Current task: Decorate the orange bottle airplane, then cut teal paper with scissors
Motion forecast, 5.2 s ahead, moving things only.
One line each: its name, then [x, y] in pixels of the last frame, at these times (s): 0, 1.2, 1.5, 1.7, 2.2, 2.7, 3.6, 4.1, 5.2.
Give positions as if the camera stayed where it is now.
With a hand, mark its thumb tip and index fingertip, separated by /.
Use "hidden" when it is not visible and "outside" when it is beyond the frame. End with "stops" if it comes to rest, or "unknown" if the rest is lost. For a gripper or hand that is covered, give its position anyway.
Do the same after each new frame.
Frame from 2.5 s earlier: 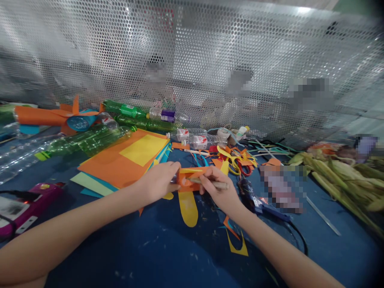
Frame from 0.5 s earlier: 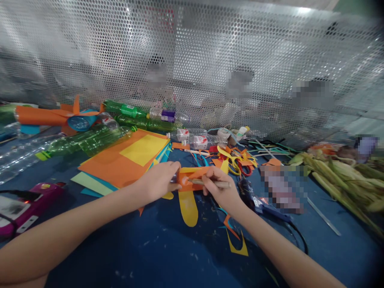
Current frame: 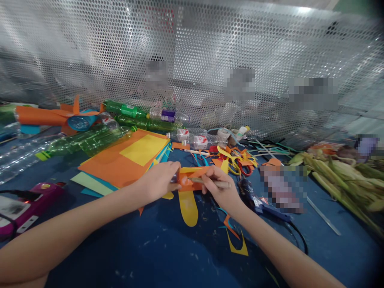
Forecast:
beige pen: [212, 182] [211, 183] [212, 183] [212, 183] [217, 183] [221, 178] [211, 179] [210, 181] [209, 184]
left hand: [181, 185]/[177, 178] [181, 185]/[178, 177] [181, 184]/[178, 177] [181, 185]/[178, 176] [181, 186]/[179, 176] [180, 183]/[177, 173] [179, 177]/[178, 167] stops
right hand: [202, 177]/[208, 182] [201, 177]/[207, 183] [202, 176]/[209, 183] [203, 177]/[209, 182] [202, 178]/[208, 183] [217, 168]/[219, 177] [204, 174]/[208, 177] [200, 174]/[207, 180] [201, 178]/[206, 182]

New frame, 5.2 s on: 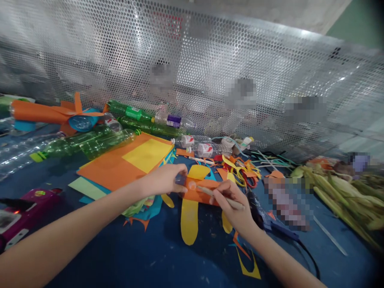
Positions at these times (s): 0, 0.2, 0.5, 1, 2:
beige pen: [221, 198] [220, 205] [222, 205] [221, 212] [222, 205]
left hand: [187, 191]/[185, 178] [187, 194]/[187, 179] [187, 193]/[189, 171] [186, 196]/[187, 177] [186, 195]/[184, 185]
right hand: [213, 191]/[218, 196] [213, 196]/[213, 199] [215, 197]/[213, 198] [211, 202]/[211, 203] [216, 198]/[218, 204]

